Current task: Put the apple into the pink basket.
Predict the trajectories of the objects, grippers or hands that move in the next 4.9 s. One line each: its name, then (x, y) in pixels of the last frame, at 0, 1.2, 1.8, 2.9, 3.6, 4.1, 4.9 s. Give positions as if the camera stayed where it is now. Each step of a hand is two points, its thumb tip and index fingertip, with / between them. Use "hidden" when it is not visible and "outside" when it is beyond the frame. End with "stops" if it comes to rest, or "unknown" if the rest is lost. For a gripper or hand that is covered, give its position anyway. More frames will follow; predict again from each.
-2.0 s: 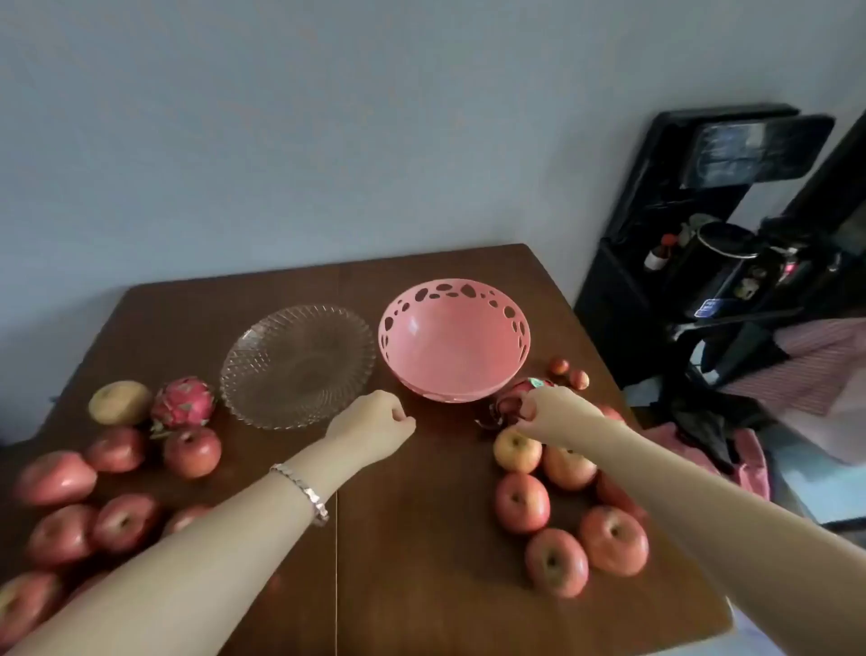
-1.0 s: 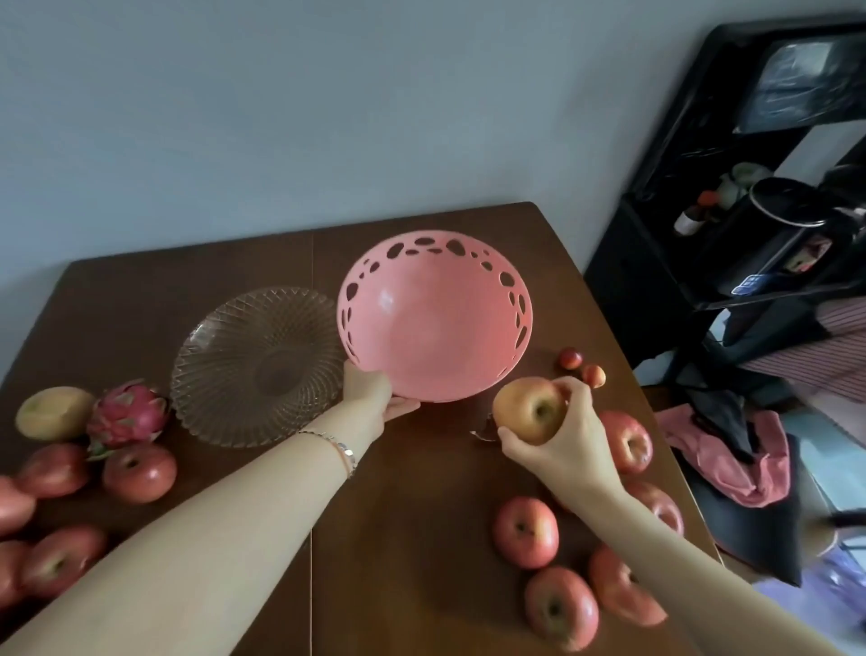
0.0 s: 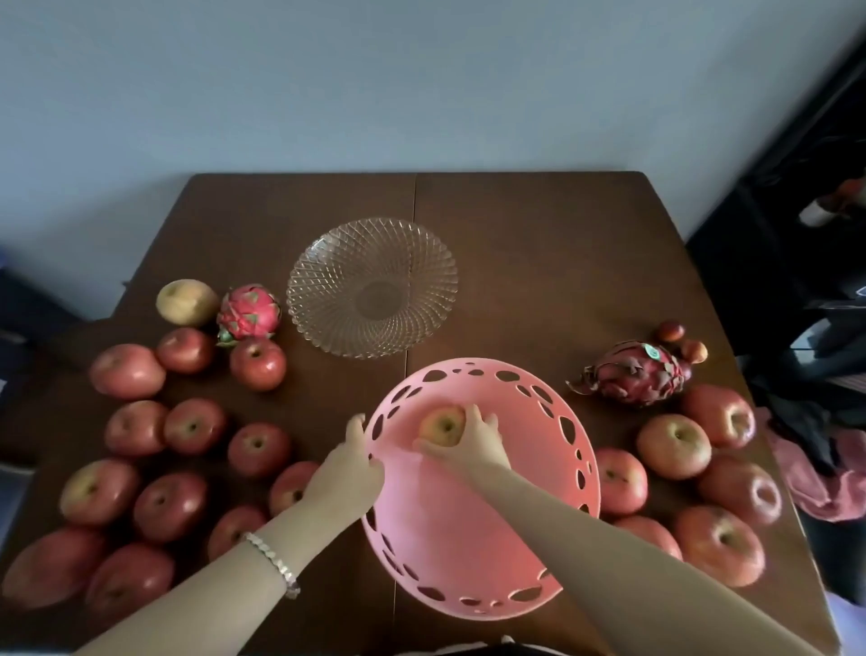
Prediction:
pink perforated basket: (479, 488) (478, 488) (478, 488) (478, 488) (510, 469) stops
small yellow apple: (442, 427) (446, 438) (444, 437) (477, 440) stops
red apple: (616, 482) (606, 475) (491, 438) (533, 436) stops
red apple with greenish top: (647, 541) (647, 541) hidden (644, 454) (460, 490) (475, 493) (476, 491)
orange-red apple: (674, 446) (674, 446) (674, 446) (674, 446) (674, 446) (674, 446) (597, 467)
left hand: (370, 457)/(364, 412) (460, 459)/(466, 417) (458, 460)/(452, 406) (389, 434)/(358, 391) (405, 434)/(396, 424) (495, 503)/(486, 473) (496, 505)/(489, 463)
right hand: (413, 444)/(454, 411) (591, 507)/(580, 445) (489, 480)/(476, 405) (605, 477)/(635, 414) (459, 474)/(482, 475) (610, 438)/(598, 413) (578, 514)/(566, 423)

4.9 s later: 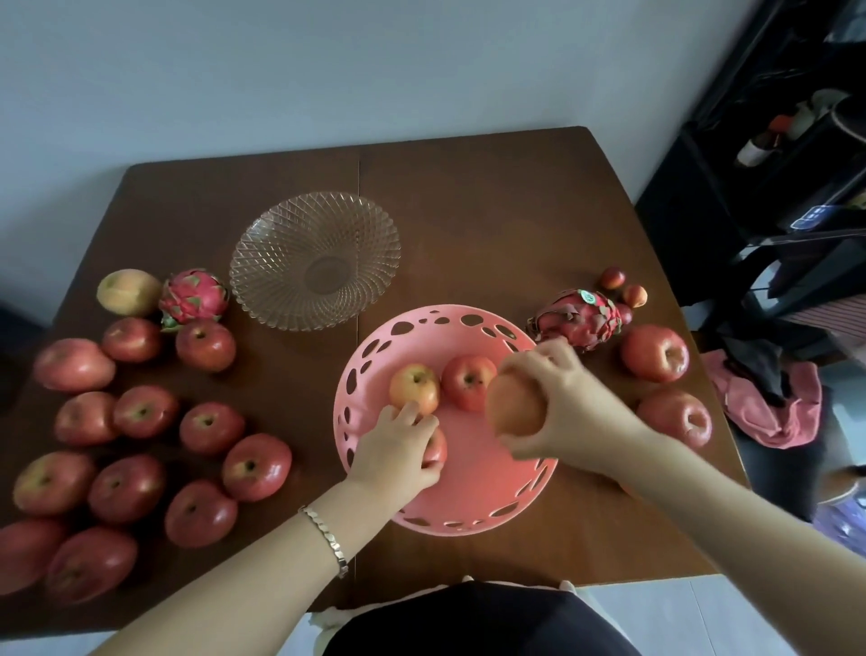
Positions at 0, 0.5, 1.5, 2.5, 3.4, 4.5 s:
orange-red apple: (517, 403) (469, 443) hidden (478, 442) stops
large red apple: (651, 469) (651, 469) (519, 440) (385, 412) (382, 404) (366, 403)
dark red apple: (675, 419) (675, 419) (675, 419) (673, 415) (444, 485) (450, 496)
left hand: (441, 456)/(435, 418) (447, 465)/(450, 415) (546, 503)/(532, 383) (411, 431)/(409, 373) (408, 414)/(397, 364) (462, 433)/(462, 408)
right hand: (502, 448)/(490, 367) (462, 481)/(458, 409) (490, 404)/(502, 399) (635, 427)/(647, 382) (422, 524)/(424, 431) (608, 379)/(651, 337)

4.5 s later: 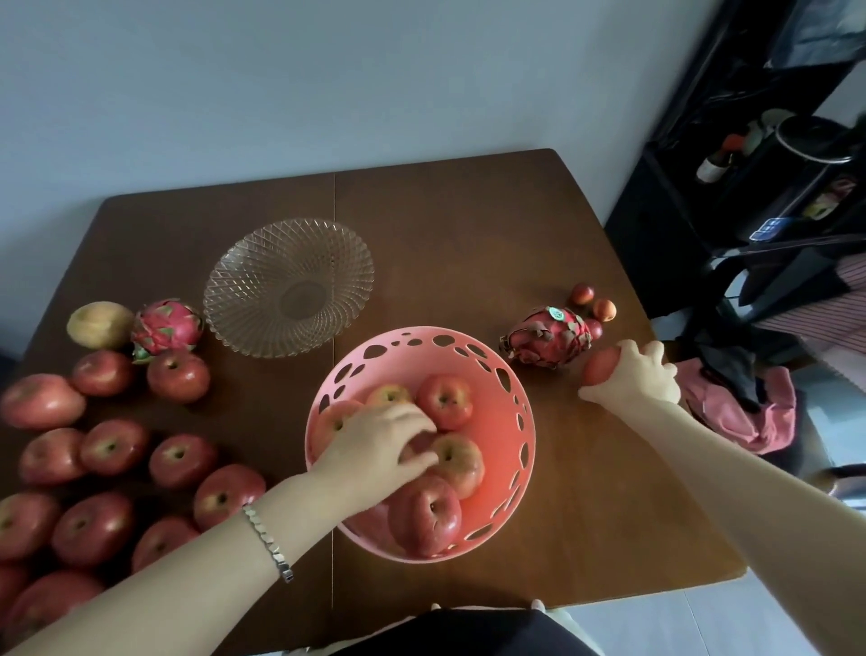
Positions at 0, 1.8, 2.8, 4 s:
large red apple: (337, 429) (341, 414) hidden (344, 412)
large red apple: (609, 369) (356, 480) stops
red apple: (230, 496) (230, 496) (375, 381) (382, 363)
left hand: (433, 455)/(434, 430) (319, 441)/(323, 363) (389, 403)/(357, 317) (229, 457)/(196, 417)
right hand: (581, 394)/(620, 350) (335, 513)/(366, 435) (367, 426)/(373, 341) (375, 387)/(394, 345)

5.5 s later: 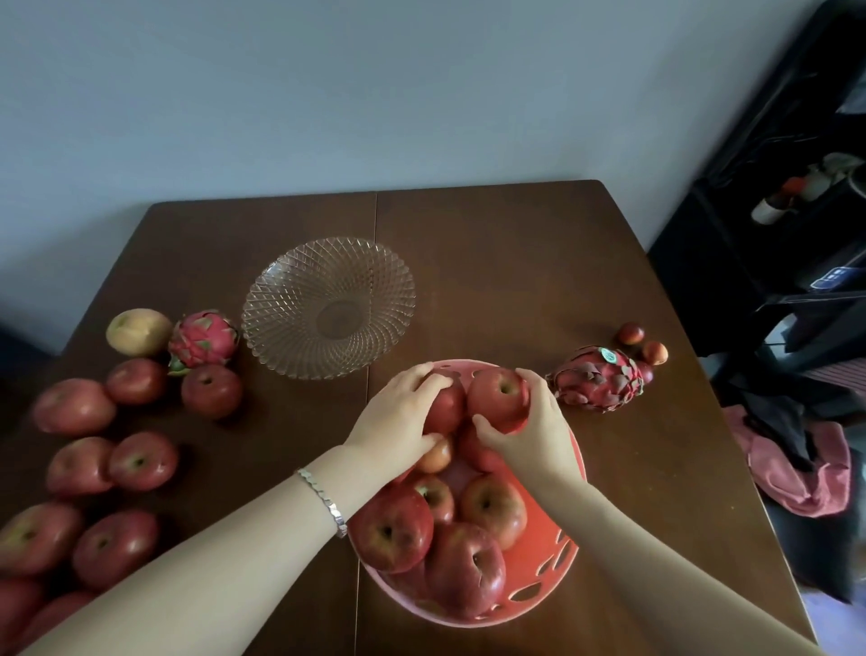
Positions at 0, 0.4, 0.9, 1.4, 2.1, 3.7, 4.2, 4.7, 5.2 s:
red apple: (169, 583) (169, 583) (169, 583) (243, 467) (541, 415) (543, 470) stops
large red apple: (116, 546) (116, 546) (116, 546) (116, 546) (116, 546) (118, 544) (209, 494) (499, 516) (506, 491)
left hand: (443, 429)/(449, 373) (442, 428)/(445, 386) (331, 452)/(320, 410) (306, 464)/(254, 423) (557, 464)/(535, 330) (155, 560)/(120, 502) (218, 467)/(220, 448) (496, 512)/(487, 473) (535, 516)/(505, 445)
right hand: (472, 420)/(510, 369) (478, 412)/(494, 363) (481, 409)/(497, 372) (477, 414)/(490, 367) (504, 442)/(513, 375) (268, 486)/(266, 466) (192, 580)/(178, 444) (453, 590)/(486, 454) (552, 526)/(560, 425)

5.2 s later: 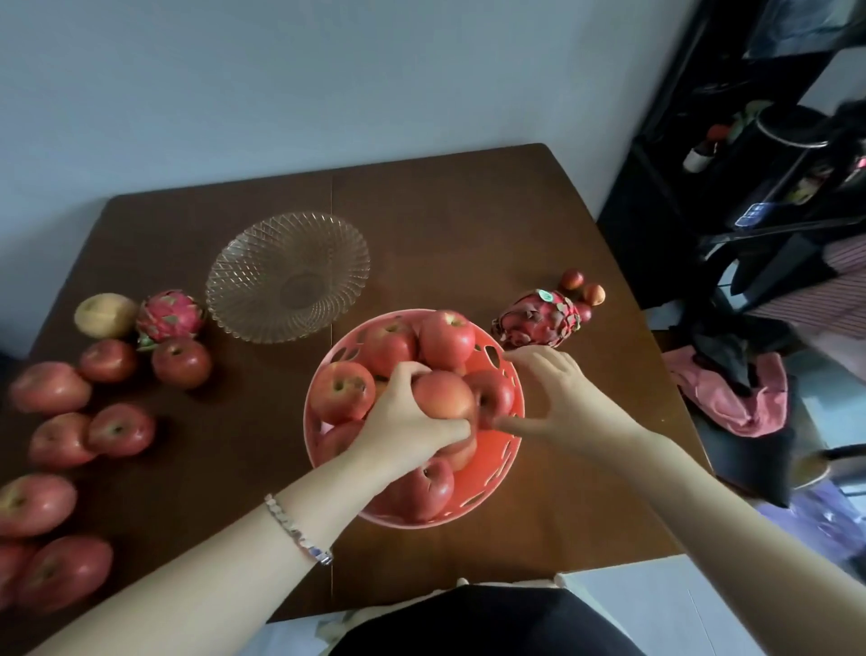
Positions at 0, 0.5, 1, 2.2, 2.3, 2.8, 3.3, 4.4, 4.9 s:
red apple: (489, 396) (482, 380) stops
large red apple: (442, 404) (465, 429) (489, 448) (485, 449) (484, 449) (478, 445) stops
dark dragon fruit with sticker: (537, 321) (537, 321) (537, 321) (537, 321) (528, 325) (500, 271) (393, 391) hidden (416, 404)
small red-yellow nectarine: (593, 293) (593, 293) (593, 293) (593, 293) (593, 293) (593, 293) (593, 293) (575, 281) (541, 280)
small dark red nectarine: (582, 312) (582, 312) (582, 312) (582, 312) (582, 312) (582, 312) (582, 312) (594, 293) (607, 297)
left hand: (467, 421)/(441, 367) (482, 474)/(492, 403) (494, 479)/(521, 425) (503, 410)/(461, 362) (502, 409)/(460, 362) (376, 369)/(376, 344) (323, 380)/(345, 353) (566, 274)/(586, 264) (558, 274)/(542, 273)
right hand: (483, 429)/(492, 349) (475, 418)/(474, 350) (488, 417)/(469, 355) (539, 358)/(520, 282) (539, 357)/(515, 291) (476, 307)/(498, 236) (381, 427)/(391, 349) (575, 301)/(578, 288) (583, 288)/(593, 285)

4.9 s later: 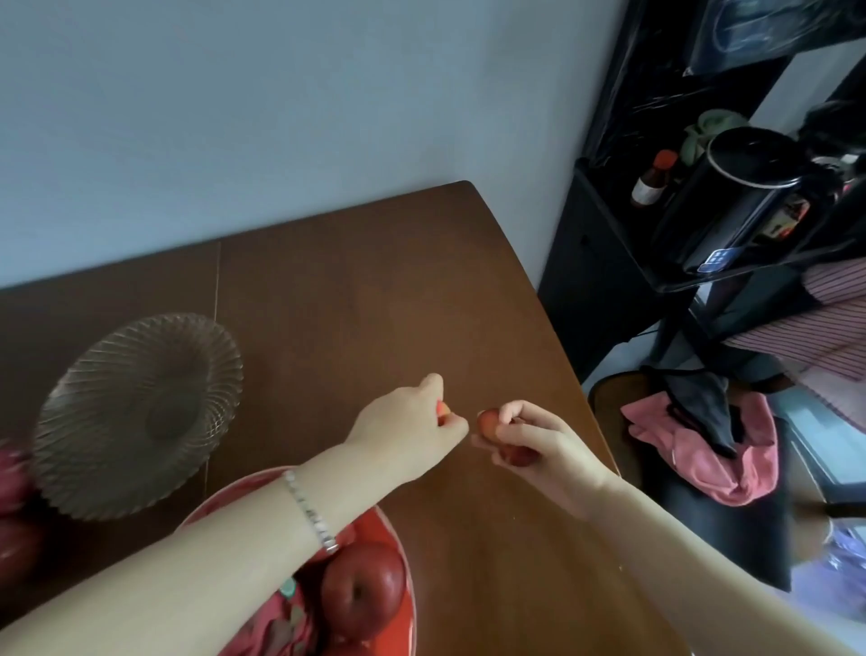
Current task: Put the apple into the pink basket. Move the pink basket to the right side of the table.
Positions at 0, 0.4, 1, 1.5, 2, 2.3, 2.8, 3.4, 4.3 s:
pink perforated basket: (291, 588) (291, 588) (291, 588) (291, 588) (291, 588) (291, 588) (297, 632) (313, 433) (278, 352)
dark dragon fruit with sticker: (272, 624) (272, 624) (272, 642) (237, 645) (223, 646) outside stops
small red-yellow nectarine: (440, 413) (243, 563) (293, 596) stops
small red nectarine: (491, 425) (383, 550) (336, 616) outside outside outside outside outside hidden
small dark red nectarine: (518, 450) (428, 587) outside outside outside outside stops
left hand: (458, 409)/(437, 408) (272, 571)/(261, 530) (264, 590)/(287, 516) outside/(184, 634) outside outside/(145, 643) outside/(151, 584) (178, 375)/(200, 376) (172, 431)/(175, 441)
right hand: (488, 436)/(502, 427) (368, 553)/(359, 518) outside/(295, 642) (299, 645)/(293, 639) outside outside (339, 562)/(370, 547) (361, 354)/(380, 355) (310, 304)/(307, 287)

